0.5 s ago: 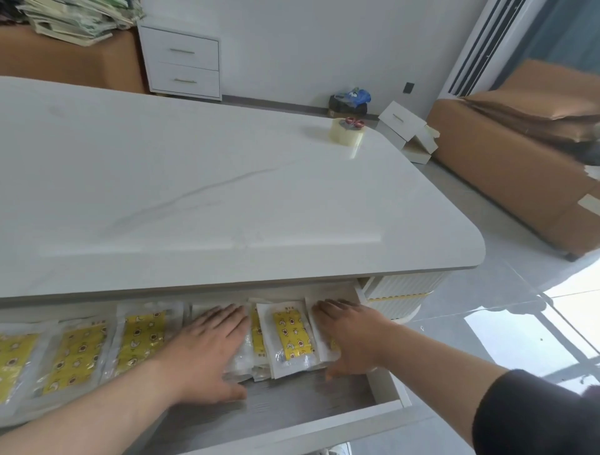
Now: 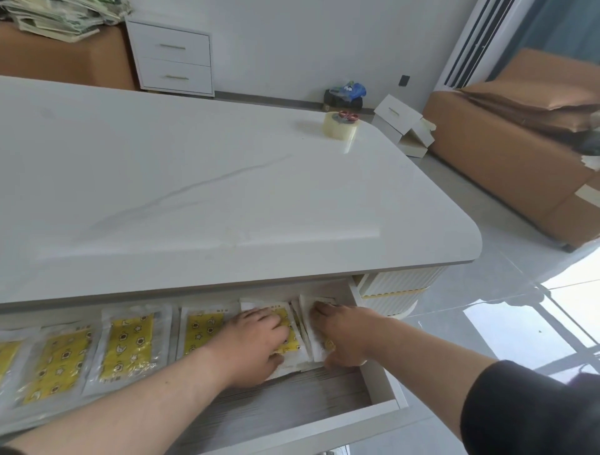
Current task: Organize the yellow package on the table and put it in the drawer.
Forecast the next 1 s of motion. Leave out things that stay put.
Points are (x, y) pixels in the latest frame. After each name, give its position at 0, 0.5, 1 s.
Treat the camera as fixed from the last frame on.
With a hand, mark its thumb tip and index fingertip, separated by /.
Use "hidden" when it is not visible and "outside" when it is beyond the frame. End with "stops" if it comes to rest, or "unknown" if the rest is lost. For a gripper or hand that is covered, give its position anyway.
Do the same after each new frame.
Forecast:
left hand: (289, 352)/(291, 328) (282, 349)/(286, 308) (287, 351)/(284, 312)
right hand: (325, 359)/(311, 310) (350, 332)/(310, 306) (341, 327)/(314, 307)

